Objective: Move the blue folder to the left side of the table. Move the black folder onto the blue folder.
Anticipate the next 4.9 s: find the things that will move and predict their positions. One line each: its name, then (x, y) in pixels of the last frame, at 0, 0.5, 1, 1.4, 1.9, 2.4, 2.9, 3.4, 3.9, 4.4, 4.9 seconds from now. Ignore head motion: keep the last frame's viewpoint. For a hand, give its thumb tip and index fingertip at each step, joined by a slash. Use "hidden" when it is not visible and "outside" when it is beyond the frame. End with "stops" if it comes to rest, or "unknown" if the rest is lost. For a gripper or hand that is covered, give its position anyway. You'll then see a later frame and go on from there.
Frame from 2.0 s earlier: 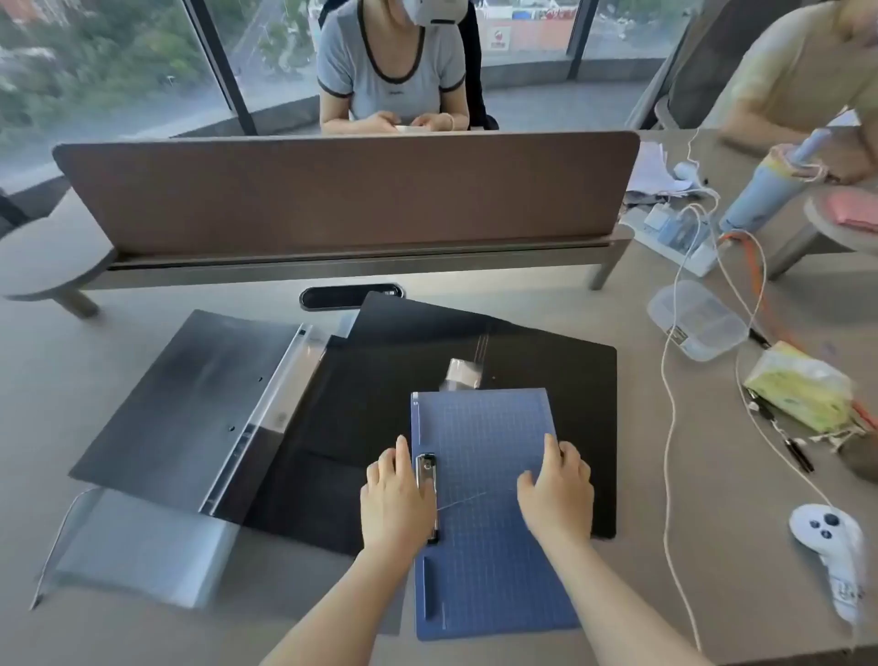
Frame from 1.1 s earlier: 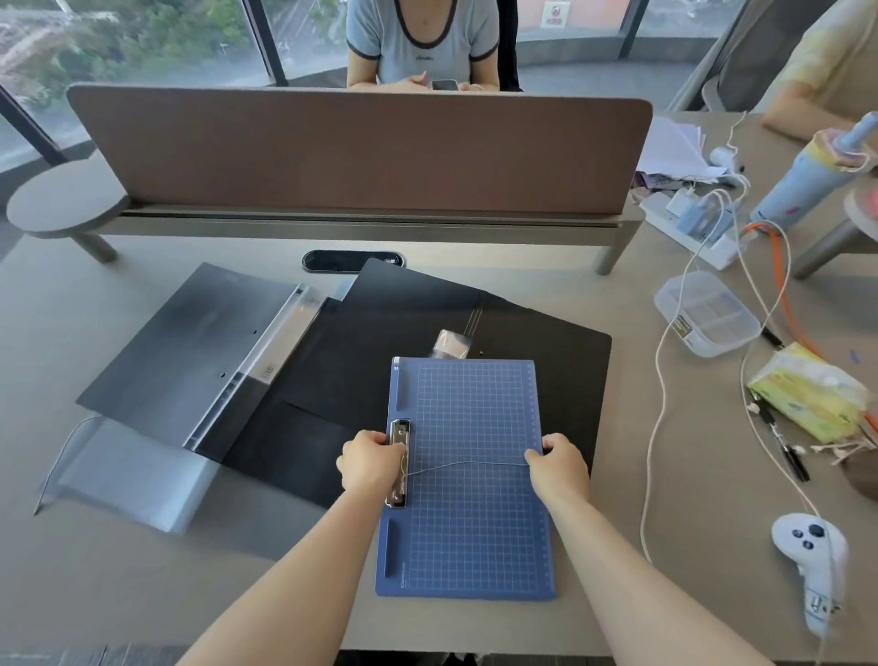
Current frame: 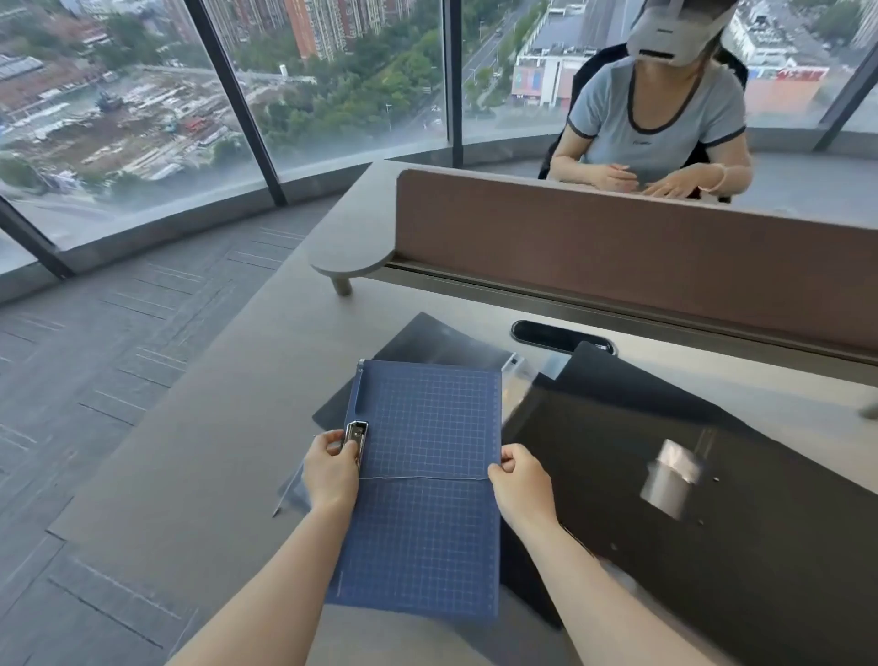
blue clipboard folder: (423, 485) (322, 461) (316, 465) (317, 476) (296, 466) stops
black folder: (672, 494) (672, 494) (672, 494) (672, 494) (672, 494) (672, 494) (672, 494) (671, 503) (681, 497) (692, 533) (602, 497)
left hand: (352, 435)/(347, 435) (256, 422)/(257, 417) (252, 426)/(255, 420) (251, 435)/(257, 432) (410, 396)/(419, 393) (613, 465)/(612, 445) (672, 508)/(639, 442) (671, 506)/(628, 440) (696, 494)/(649, 429) (771, 458)/(714, 404) (624, 388)/(634, 401)
right hand: (497, 463)/(490, 464) (376, 438)/(376, 445) (367, 451)/(364, 454) (371, 452)/(369, 453) (480, 421)/(472, 413) (667, 466)/(670, 449) (714, 452)/(726, 420) (714, 425)/(723, 396) (736, 387)/(750, 393) (774, 357)/(787, 360) (663, 288)/(671, 287)

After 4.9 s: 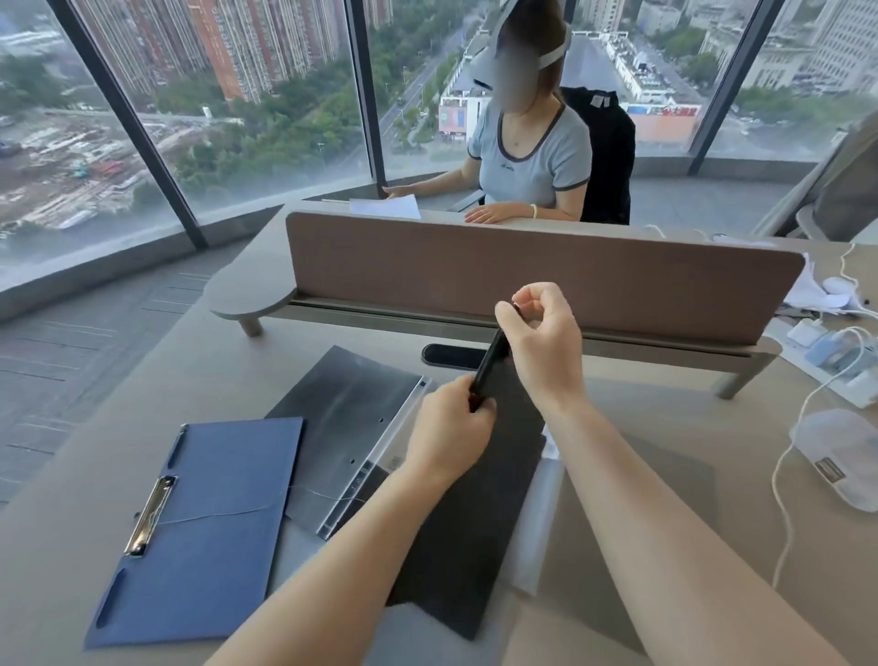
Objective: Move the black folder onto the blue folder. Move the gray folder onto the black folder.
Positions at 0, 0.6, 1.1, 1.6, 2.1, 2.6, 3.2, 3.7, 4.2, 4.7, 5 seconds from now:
black folder: (480, 501) (362, 456) (265, 495) (221, 522) (223, 532) (207, 526) stops
dark gray folder with a light spine: (364, 446) (364, 446) (364, 446) (364, 446) (364, 446) (364, 446) (401, 461) (398, 458) (399, 454) (406, 462) (420, 465)
left hand: (486, 398)/(494, 408) (303, 391)/(307, 383) (191, 442)/(190, 436) (150, 482)/(159, 458) (167, 497)/(165, 478) (301, 445)/(302, 429) (387, 465)/(373, 425) (386, 456)/(373, 423) (398, 443)/(379, 400) (420, 423)/(403, 380) (414, 405)/(414, 392)
right hand: (504, 306)/(512, 304) (426, 411)/(457, 388) (324, 452)/(322, 438) (283, 493)/(294, 477) (278, 503)/(290, 488) (367, 431)/(371, 418) (420, 397)/(432, 370) (426, 380)/(432, 368) (427, 362)/(429, 370) (435, 338)/(440, 349) (421, 308)/(432, 324)

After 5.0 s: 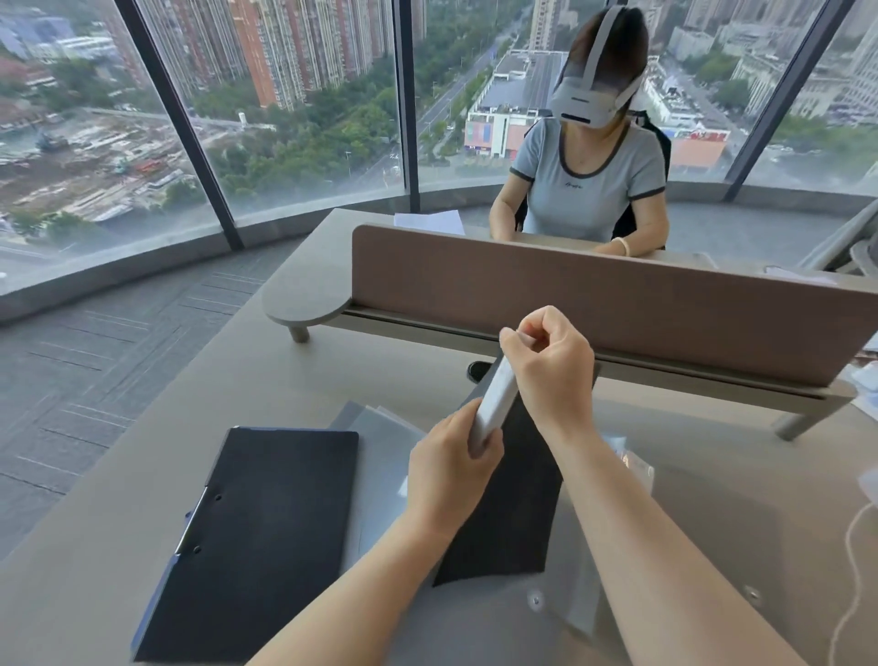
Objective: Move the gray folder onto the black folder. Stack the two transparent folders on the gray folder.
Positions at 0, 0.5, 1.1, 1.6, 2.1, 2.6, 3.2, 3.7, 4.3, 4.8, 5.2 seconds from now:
dark gray folder with a light spine: (505, 494) (443, 400) (359, 484) (297, 536) (278, 532) (282, 525) stops
transparent folder with string clasp: (384, 488) (384, 488) (384, 488) (384, 488) (384, 488) (384, 488) (384, 488) (411, 503) (429, 515) (448, 545) (482, 566)
left hand: (491, 429)/(489, 416) (408, 367)/(401, 389) (284, 431)/(287, 443) (231, 507)/(235, 491) (227, 497)/(228, 478) (250, 480)/(233, 461) (425, 506)/(415, 473) (427, 510)/(418, 486) (434, 500)/(408, 456) (455, 488)/(433, 442) (478, 469)/(471, 460)
right hand: (510, 332)/(522, 349) (521, 367)/(542, 331) (425, 457)/(415, 449) (367, 518)/(356, 516) (356, 534)/(356, 527) (404, 492)/(397, 486) (474, 476)/(476, 442) (467, 461)/(464, 447) (452, 437)/(444, 431) (465, 410)/(452, 411) (494, 385)/(481, 383)

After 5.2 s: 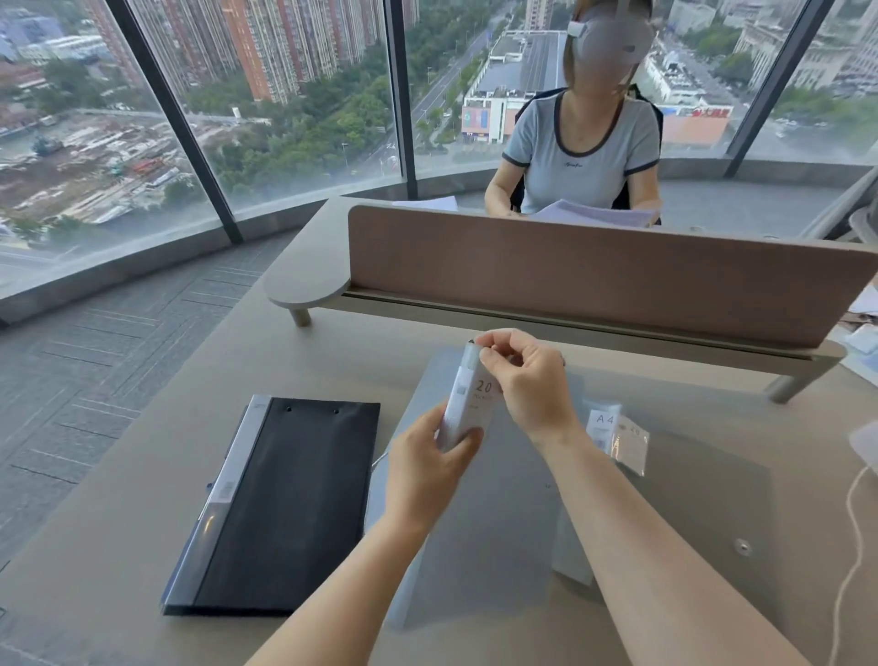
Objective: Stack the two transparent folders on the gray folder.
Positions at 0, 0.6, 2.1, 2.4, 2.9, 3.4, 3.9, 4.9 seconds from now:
transparent folder with string clasp: (473, 501) (488, 470) (494, 524) (482, 542) (485, 552) (474, 550) stops
left hand: (473, 429)/(467, 422) (485, 369)/(474, 391) (440, 475)/(426, 454) (433, 491)/(426, 481) (476, 519)/(463, 468) (519, 557)/(507, 490) stops
right hand: (487, 350)/(474, 348) (517, 287)/(506, 272) (555, 495)/(565, 509) (551, 512)/(563, 530) (547, 515)/(561, 535) (567, 550)/(577, 553) (524, 516)/(529, 530) (535, 511)/(540, 523)

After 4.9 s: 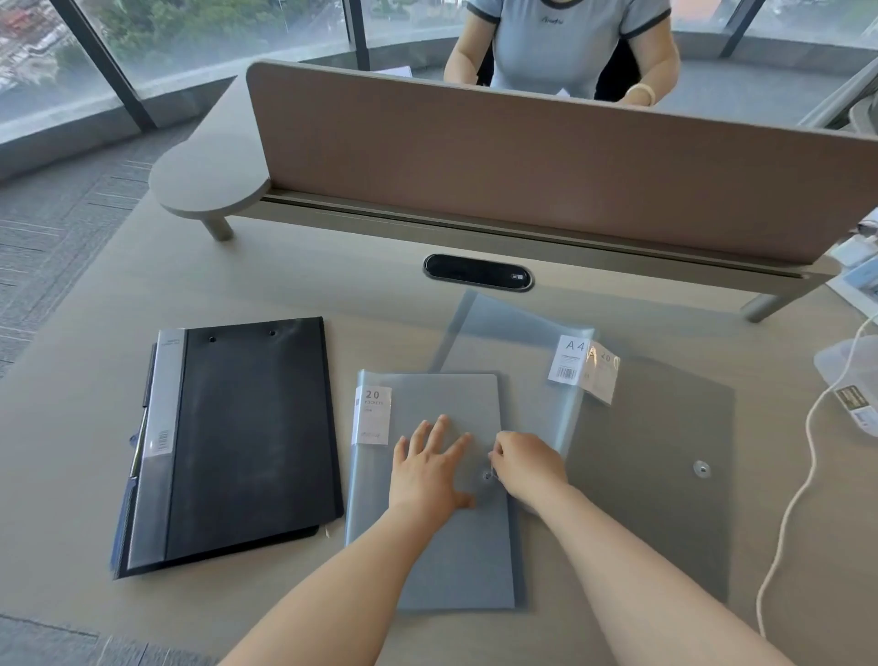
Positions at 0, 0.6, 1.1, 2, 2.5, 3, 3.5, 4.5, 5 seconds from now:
transparent folder with string clasp: (429, 488) (429, 488) (428, 490) (355, 476) (353, 450) stops
transparent folder with string clasp: (576, 433) (576, 433) (576, 433) (576, 433) (576, 433) (576, 433) (580, 419) (600, 407) (615, 461)
left hand: (473, 494)/(468, 426) (411, 455)/(371, 402) (387, 428)/(370, 437) (305, 420)/(286, 401) (486, 402)/(478, 383) (568, 429)/(545, 382) (572, 435)/(544, 387) (614, 406)/(576, 344) (590, 381)/(582, 397)
right hand: (495, 447)/(500, 459) (531, 465)/(527, 471) (518, 464)/(513, 467) (464, 451)/(451, 440) (566, 398)/(553, 385) (596, 386)/(599, 349) (594, 346)/(601, 324) (633, 314)/(644, 314) (618, 289)/(629, 284)

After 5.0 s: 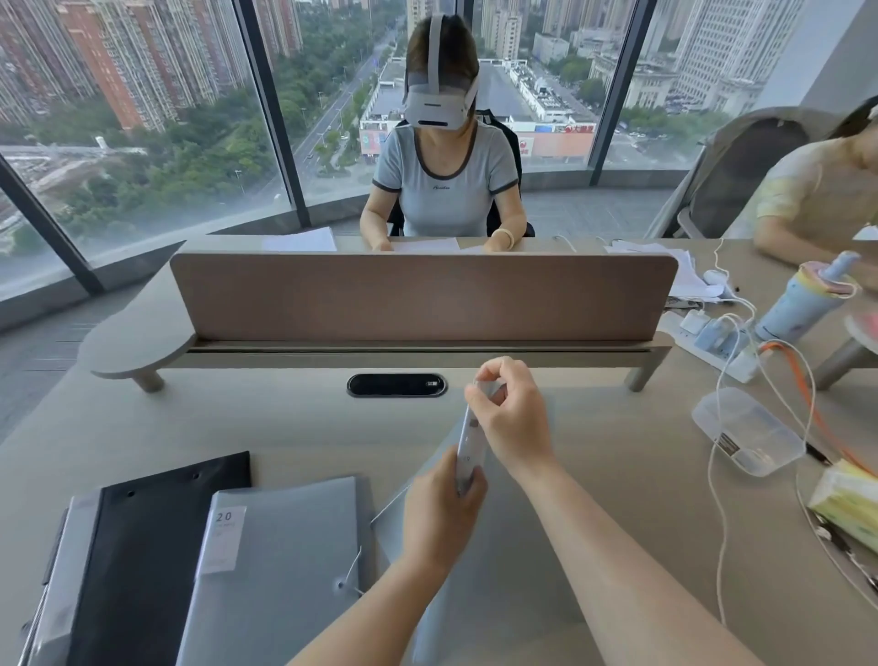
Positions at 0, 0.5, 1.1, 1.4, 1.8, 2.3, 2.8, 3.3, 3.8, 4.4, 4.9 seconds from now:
transparent folder with string clasp: (487, 542) (431, 455) (417, 546) (420, 579) (422, 593) (422, 593) (422, 593) (422, 593) (422, 593) (422, 593) (413, 595)
left hand: (473, 471)/(459, 487) (402, 404)/(386, 427) (351, 476)/(352, 489) (361, 519)/(349, 524) (368, 571)/(359, 514) (431, 607)/(436, 540) (434, 608)/(436, 539) (433, 608)/(435, 541) (432, 609)/(435, 540) (388, 578)/(350, 524) (358, 566)/(343, 570)
right hand: (471, 389)/(477, 385) (498, 423)/(520, 402) (489, 518)/(487, 526) (478, 558)/(483, 573) (484, 571)/(497, 589) (504, 595)/(522, 610) (488, 547)/(486, 563) (475, 587)/(477, 606) (498, 549)/(497, 564) (520, 557)/(510, 567) (504, 579)/(498, 588)

